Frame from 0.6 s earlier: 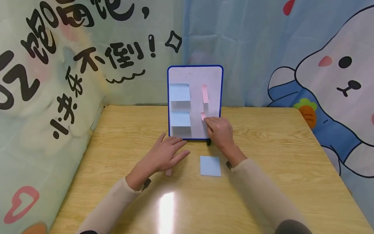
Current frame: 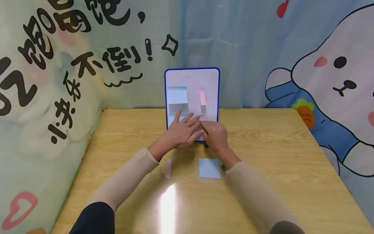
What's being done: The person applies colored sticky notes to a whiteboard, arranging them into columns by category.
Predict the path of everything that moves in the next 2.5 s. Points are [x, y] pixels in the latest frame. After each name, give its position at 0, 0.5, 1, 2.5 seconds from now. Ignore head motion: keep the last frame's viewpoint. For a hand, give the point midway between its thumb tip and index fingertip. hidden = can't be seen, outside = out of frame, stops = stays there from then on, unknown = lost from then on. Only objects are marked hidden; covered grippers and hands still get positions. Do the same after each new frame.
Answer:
right hand: [213, 123] [213, 124] [212, 126] [213, 133]

